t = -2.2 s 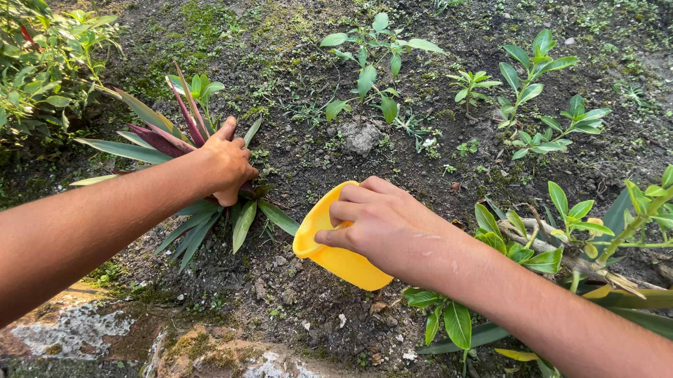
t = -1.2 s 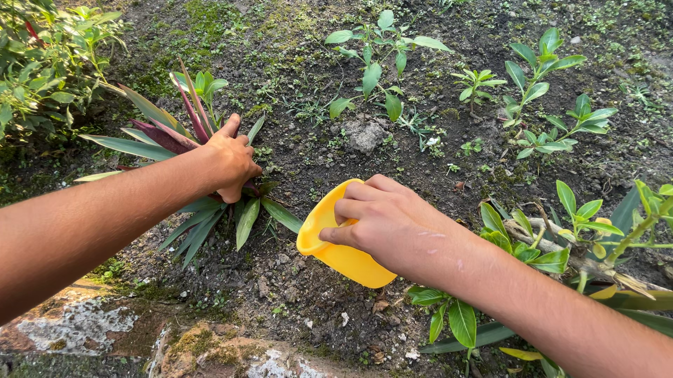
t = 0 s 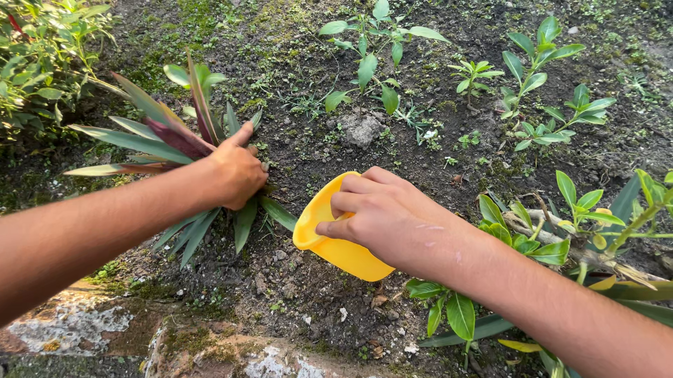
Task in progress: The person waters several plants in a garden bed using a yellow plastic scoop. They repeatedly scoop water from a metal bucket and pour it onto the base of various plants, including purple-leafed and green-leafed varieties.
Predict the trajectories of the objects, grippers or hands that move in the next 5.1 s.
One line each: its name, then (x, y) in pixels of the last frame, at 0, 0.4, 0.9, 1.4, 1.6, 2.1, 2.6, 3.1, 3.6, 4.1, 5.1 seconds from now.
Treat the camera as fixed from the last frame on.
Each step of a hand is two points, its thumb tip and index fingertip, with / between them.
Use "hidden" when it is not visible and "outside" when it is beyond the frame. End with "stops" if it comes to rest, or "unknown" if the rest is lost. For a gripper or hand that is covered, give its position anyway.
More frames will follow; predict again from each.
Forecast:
yellow plastic scoop: (342, 230) (357, 239) outside hidden hidden hidden hidden hidden hidden outside hidden
left hand: (237, 195)/(242, 182) (242, 210)/(281, 175) outside unknown
right hand: (356, 236)/(319, 228) (379, 252)/(336, 247) outside unknown

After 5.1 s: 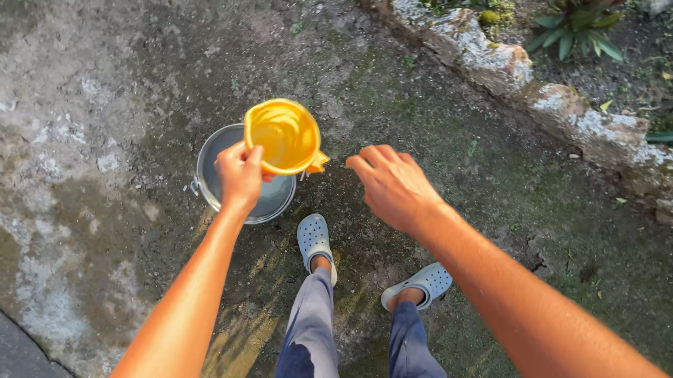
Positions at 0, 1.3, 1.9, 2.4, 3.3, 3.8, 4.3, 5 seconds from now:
yellow plastic scoop: (282, 136) outside outside outside outside outside outside outside
left hand: (258, 145)/(266, 155) outside/(656, 144) (657, 144)/(664, 128) (661, 147)/(664, 127) (653, 136)/(647, 118) (646, 135)/(645, 117) stops
right hand: (371, 189)/(350, 162) outside outside/(669, 172) outside/(658, 170) outside/(669, 166) outside outside outside

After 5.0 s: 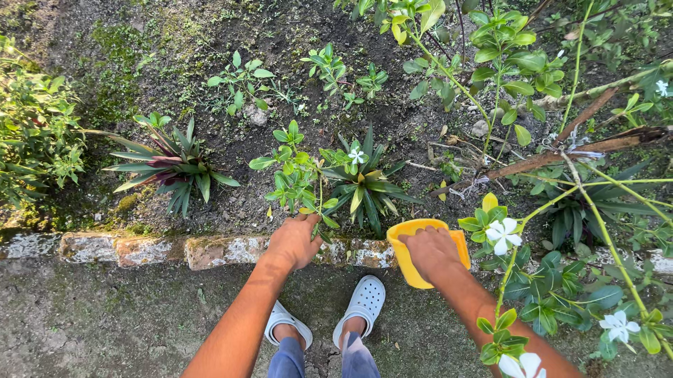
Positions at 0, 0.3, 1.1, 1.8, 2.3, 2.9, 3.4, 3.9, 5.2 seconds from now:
yellow plastic scoop: (423, 251) (426, 223) (335, 249) (289, 248) (287, 222) (279, 226) (278, 207) (291, 204) (304, 207)
left hand: (319, 239)/(315, 216) (319, 240)/(315, 218) (321, 248)/(312, 229) (266, 232)/(268, 219) (263, 212)/(260, 201) (257, 220)/(253, 211) (259, 207)/(249, 208) (272, 211)/(261, 215) (285, 210)/(276, 219)
right hand: (417, 250)/(402, 240) (409, 226)/(402, 223) (349, 279)/(333, 268) (315, 232)/(319, 204) (340, 207)/(348, 205) (322, 214)/(337, 186) (366, 217)/(387, 204) (361, 216)/(377, 199) (355, 210)/(359, 192)

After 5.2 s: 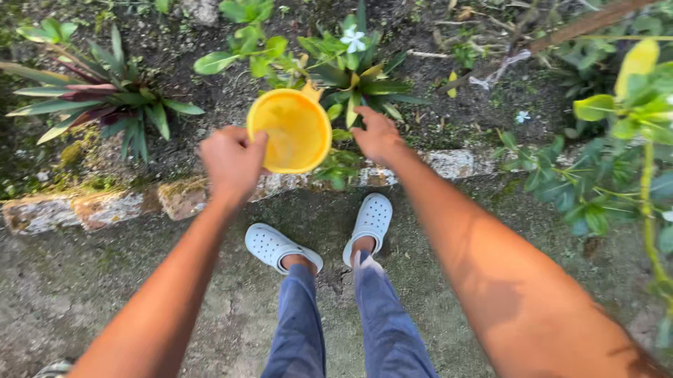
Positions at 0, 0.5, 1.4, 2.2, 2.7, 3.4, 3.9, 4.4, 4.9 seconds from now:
yellow plastic scoop: (289, 130) (290, 136) (275, 140) (272, 138) (272, 135) (264, 131) (258, 126) (247, 128) (246, 187)
left hand: (264, 135)/(253, 148) (263, 134)/(254, 149) (240, 141)/(239, 165) (237, 128)/(224, 148) (236, 126)/(236, 154) (228, 118)/(226, 148) (221, 105)/(210, 137) (210, 110)/(190, 135) (209, 177)/(196, 188)
right hand: (353, 130)/(357, 107) (362, 135)/(363, 113) (351, 129)/(359, 117) (365, 135)/(361, 114) (364, 136)/(355, 88) (385, 115)/(397, 108) (346, 94)/(363, 85) (406, 140)/(403, 130) (388, 147)/(416, 83)

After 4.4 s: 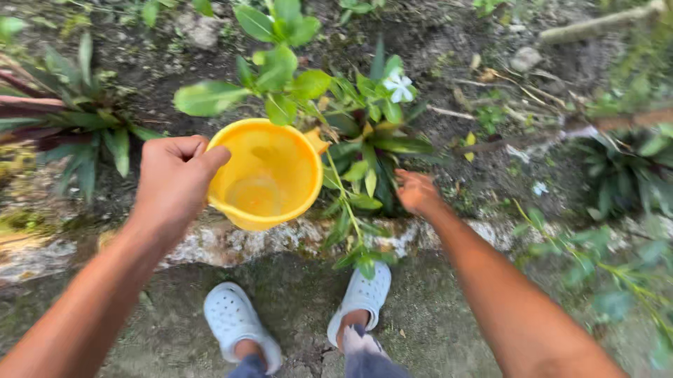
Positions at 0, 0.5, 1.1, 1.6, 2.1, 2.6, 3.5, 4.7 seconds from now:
yellow plastic scoop: (264, 173) (266, 244) (355, 235) (446, 305) (539, 147) (532, 163) (516, 177) (536, 157)
left hand: (224, 153)/(199, 181) (224, 233)/(208, 246) (319, 236)/(302, 240) (450, 321)/(437, 327) (500, 210)/(501, 182) (424, 170)/(439, 156) (425, 195)/(432, 169) (413, 168)/(428, 157)
right hand: (407, 181)/(403, 170) (416, 200)/(457, 141) (441, 248)/(488, 167) (467, 250)/(455, 227) (576, 159)/(593, 129) (568, 163)/(576, 157) (494, 150)/(495, 149) (559, 147)/(535, 123)

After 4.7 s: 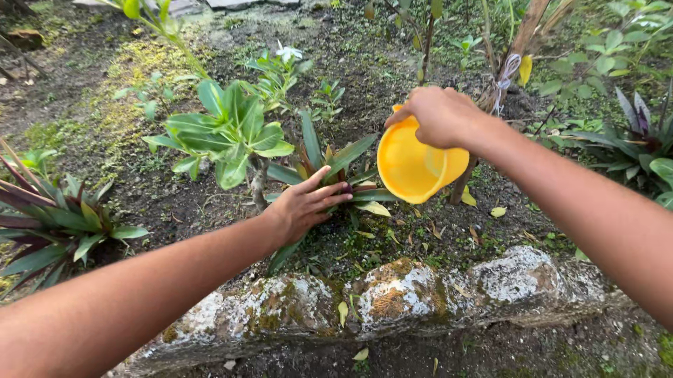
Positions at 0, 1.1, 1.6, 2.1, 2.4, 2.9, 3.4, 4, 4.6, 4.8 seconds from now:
yellow plastic scoop: (421, 158) (389, 199) (384, 201) (390, 201) (384, 199) (392, 195) (397, 195) stops
left hand: (308, 229)/(329, 217) (311, 227)/(333, 221) (302, 227)/(332, 221) (309, 230)/(337, 226) (301, 235)/(335, 227) (313, 224)/(339, 219) (312, 228)/(340, 219) (308, 228)/(354, 200) (309, 235)/(333, 188) (310, 238)/(333, 189)
right hand: (428, 133)/(389, 124) (385, 188)/(361, 170) (390, 190)/(359, 174) (389, 192)/(365, 178) (384, 189)/(358, 176) (394, 189)/(365, 166) (401, 185)/(376, 163) (405, 183)/(374, 164) (415, 174)/(378, 147) (415, 173)/(375, 145)

